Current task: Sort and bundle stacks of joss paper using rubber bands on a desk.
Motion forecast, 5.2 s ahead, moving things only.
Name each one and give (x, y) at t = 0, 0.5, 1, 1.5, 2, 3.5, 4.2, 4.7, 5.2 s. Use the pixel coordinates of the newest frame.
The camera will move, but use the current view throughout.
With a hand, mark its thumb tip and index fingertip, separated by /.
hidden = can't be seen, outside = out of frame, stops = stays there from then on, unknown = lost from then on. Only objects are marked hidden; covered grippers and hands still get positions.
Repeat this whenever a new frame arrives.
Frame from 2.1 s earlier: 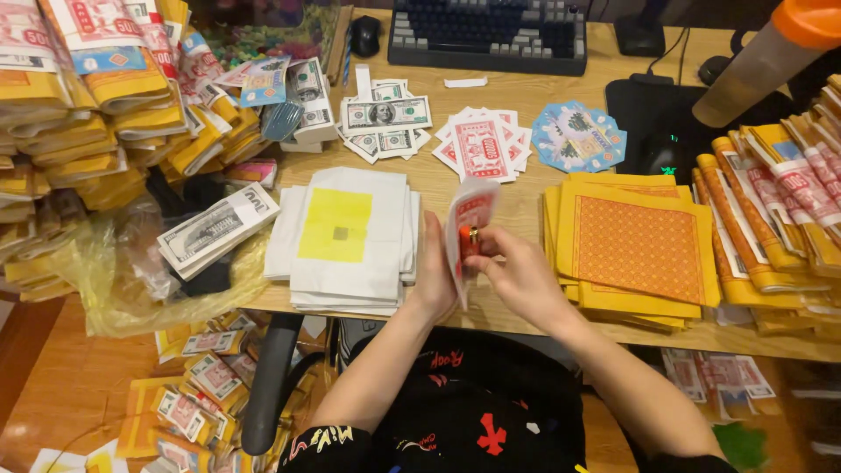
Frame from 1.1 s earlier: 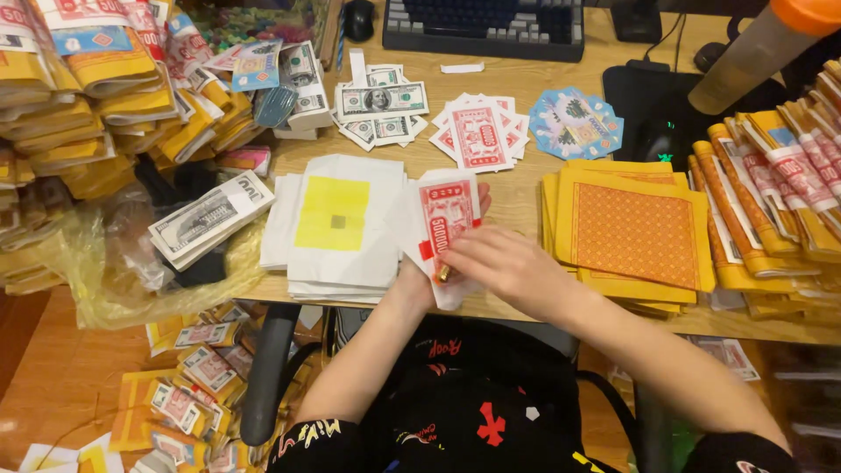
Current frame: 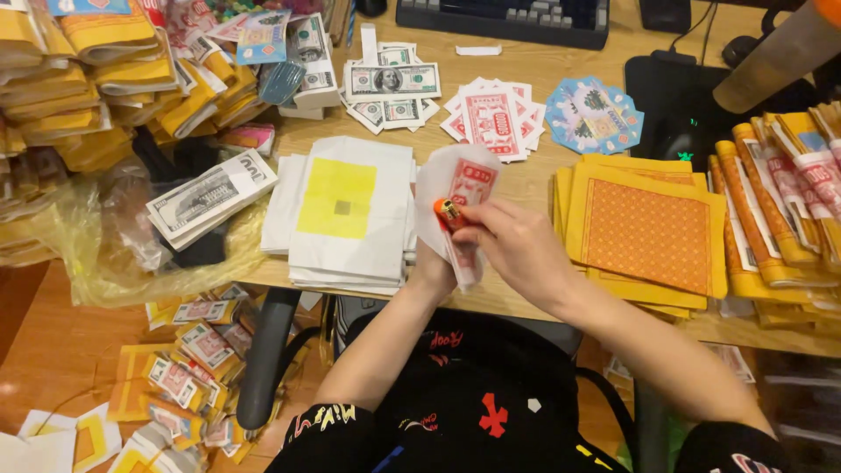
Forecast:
orange lighter: (448, 213) (466, 247) (475, 270) (484, 220) (474, 216) (640, 220) stops
stack of red-printed joss notes: (455, 210) (463, 221) (480, 237) (467, 226) (471, 220) (556, 206) (570, 214) (569, 217) (567, 222)
left hand: (421, 198)/(490, 191) (417, 193)/(490, 188) (431, 197)/(496, 202) (428, 182)/(469, 148) (431, 193)/(452, 147) (528, 220)/(509, 207) (481, 199)/(480, 185) (485, 195)/(483, 185) (483, 198)/(475, 185)
right hand: (458, 233)/(456, 216) (482, 246)/(470, 235) (478, 264)/(472, 258) (477, 241)/(482, 225) (474, 242)/(470, 226) (546, 221)/(577, 186) (563, 227)/(594, 192) (559, 229)/(592, 194) (553, 235)/(584, 199)

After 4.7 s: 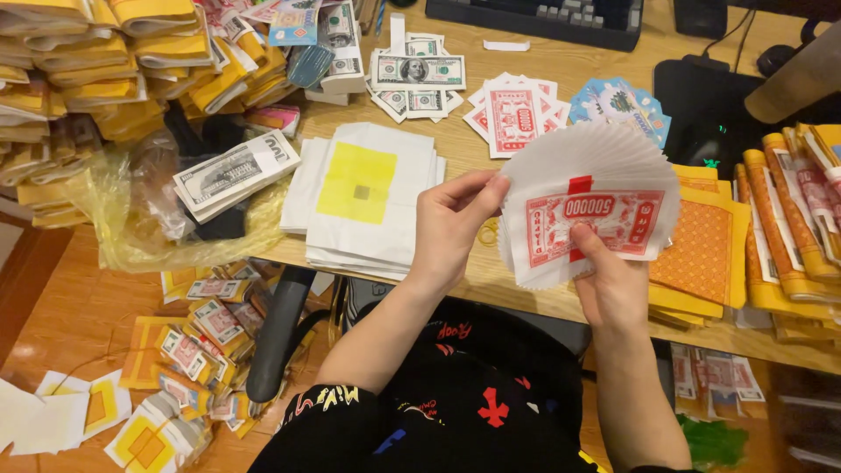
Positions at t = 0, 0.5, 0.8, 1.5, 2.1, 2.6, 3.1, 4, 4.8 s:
stack of red-printed joss notes: (587, 210) (585, 216) (565, 235) (512, 243) (509, 234) stops
small batch of red joss notes: hidden hidden (575, 208) (634, 181) (509, 177) (503, 112) (489, 119) stops
left hand: (504, 183)/(503, 174) (502, 185)/(495, 172) (527, 230)/(533, 209) (484, 217)/(471, 165) (490, 194)/(496, 180) (498, 262)/(500, 248) (492, 264)/(496, 250) stops
right hand: (575, 223)/(612, 191) (569, 230)/(603, 196) (578, 240)/(609, 198) (680, 168)/(685, 170) (539, 210)/(541, 197) (559, 138)/(544, 121) (563, 221)/(556, 214) (567, 223)/(541, 208) (542, 223)/(544, 218)

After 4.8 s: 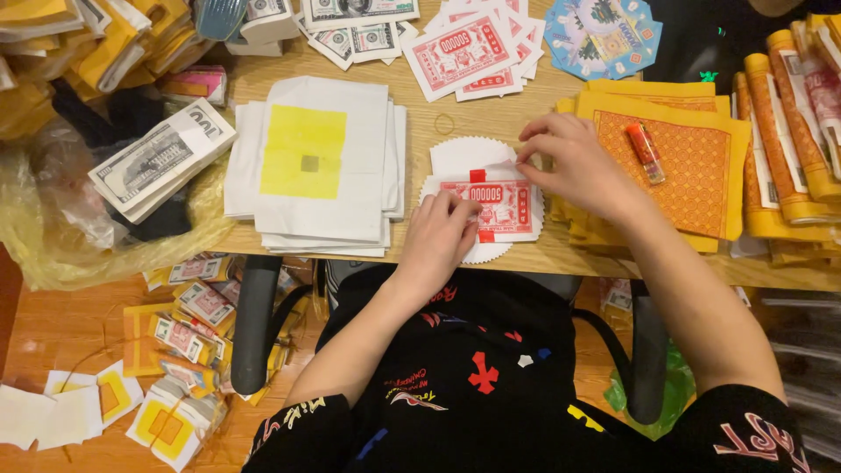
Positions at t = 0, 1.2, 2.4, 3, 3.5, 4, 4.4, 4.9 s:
batch of red joss notes with red band: hidden (473, 174) (462, 55) stops
small batch of red joss notes: hidden hidden hidden hidden hidden (496, 182) (482, 206) (493, 196)
left hand: (473, 228)/(476, 211) (453, 158)/(460, 147) (479, 219)/(478, 214) (477, 220)/(480, 212) (478, 222)/(480, 213) (481, 223)/(484, 201) (488, 167)/(488, 154) (486, 173)/(492, 166)
right hand: (522, 172)/(523, 166) (503, 185)/(515, 151) (525, 125)/(505, 126) (531, 142)/(499, 136) (511, 146)/(483, 133) (506, 168)/(489, 109) (507, 191)/(488, 118) (513, 180)/(497, 117)

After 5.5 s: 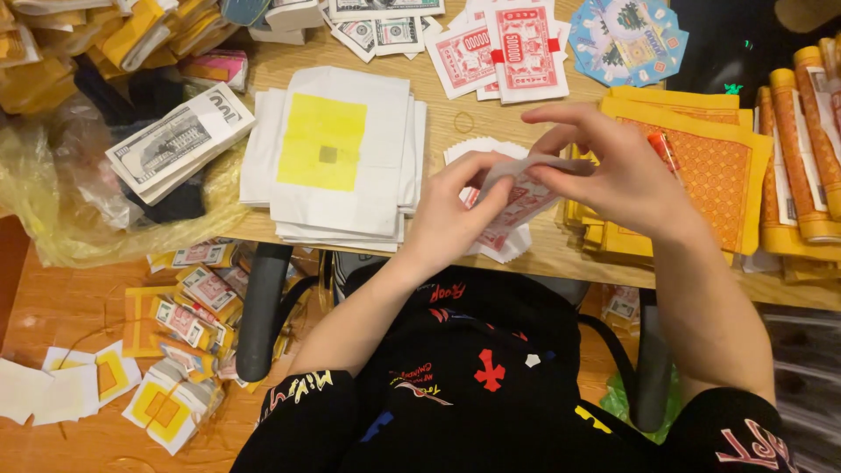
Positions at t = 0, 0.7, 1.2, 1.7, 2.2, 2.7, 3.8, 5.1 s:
small batch of red joss notes: (523, 188) (497, 181) (464, 156) (537, 35) (478, 56) stops
small batch of red joss notes: hidden hidden hidden hidden hidden hidden (511, 205) (510, 127)
left hand: (512, 182)/(517, 161) (473, 179)/(478, 159) (446, 164)/(444, 142) (497, 244)/(496, 237) (500, 243)/(495, 233) (497, 235)/(495, 233) (497, 166)/(499, 158) (467, 169)/(450, 133)
right hand: (534, 179)/(523, 122) (509, 191)/(523, 156) (505, 179)/(516, 153) (585, 25)/(587, 24) (507, 141)/(479, 128) (506, 147)/(468, 129) (527, 159)/(512, 108) (545, 126)/(548, 111)

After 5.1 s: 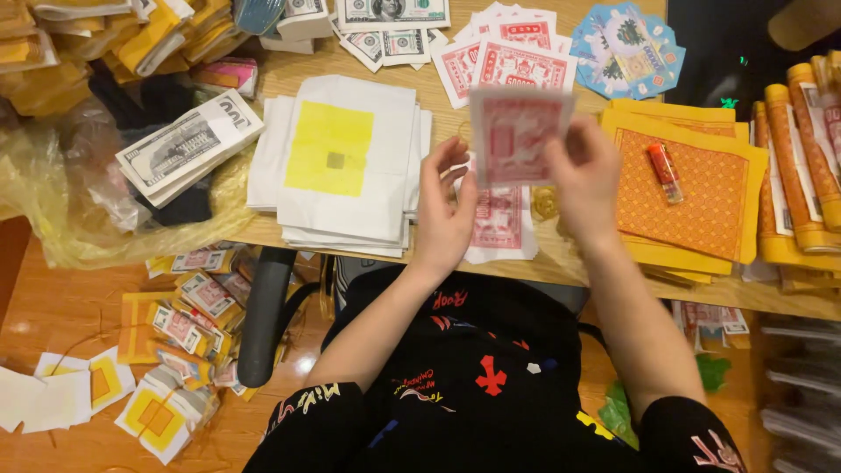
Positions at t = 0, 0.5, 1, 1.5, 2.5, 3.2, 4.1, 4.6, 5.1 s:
orange lighter: (665, 172) (665, 172) (665, 172) (665, 172) (665, 172) hidden (506, 199) (496, 213) (496, 213)
stack of red-printed joss notes: (498, 218) (498, 218) (498, 218) (498, 218) (486, 180) (517, 57) (541, 63) stops
small batch of red joss notes: (518, 137) (524, 83) stops
white joss sheets with yellow square: (346, 158) (346, 158) (346, 158) (346, 158) (346, 158) (346, 158) (346, 158) (349, 157) (367, 149)
left hand: (472, 179)/(456, 143) (498, 241)/(499, 220) (497, 233)/(500, 222) (496, 233)/(499, 222) (465, 188)/(466, 170) (494, 210)/(502, 196) (322, 156)/(285, 130) (311, 138)/(279, 114) (342, 124)/(350, 119)
right hand: (548, 138)/(550, 124) (577, 57)/(573, 43) (495, 161)/(467, 152) (488, 177)/(474, 157) (508, 188)/(511, 177) (563, 64)/(559, 54) (513, 221)/(503, 186) (406, 198)/(390, 179) (480, 178)/(473, 148)

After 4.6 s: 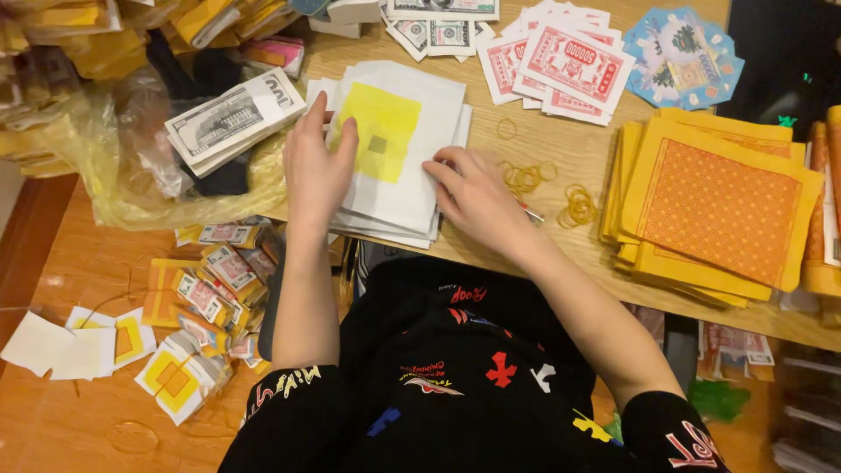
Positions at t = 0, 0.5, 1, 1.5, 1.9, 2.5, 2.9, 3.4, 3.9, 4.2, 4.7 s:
white joss sheets with yellow square: (388, 145) (407, 138) (456, 155) (478, 160) (610, 151) (611, 155) (625, 172) (620, 219) (637, 190) (634, 191) (636, 326)
orange patterned joss sheets: (721, 209) (721, 209) (721, 209) (730, 156) (771, 173) (745, 161) (757, 156) (701, 198) (684, 101) (682, 115) (636, 288)
left hand: (353, 122)/(324, 95) (387, 110)/(394, 106) (435, 158)/(436, 125) (460, 159)/(467, 144) (666, 256)/(689, 157) (689, 241)/(683, 158) (667, 309)/(678, 177) (586, 204)/(586, 186) (521, 212)/(534, 178) (531, 189)/(548, 172) (562, 270)/(601, 256)
right hand: (439, 190)/(425, 170) (518, 176)/(514, 145) (706, 252)/(701, 219) (760, 212)/(766, 169) (685, 211)/(724, 164) (678, 230)/(705, 174) (690, 212)/(713, 173) (766, 278)/(692, 205) (763, 184)/(762, 180) (740, 227)/(735, 178) (727, 248)/(672, 237)

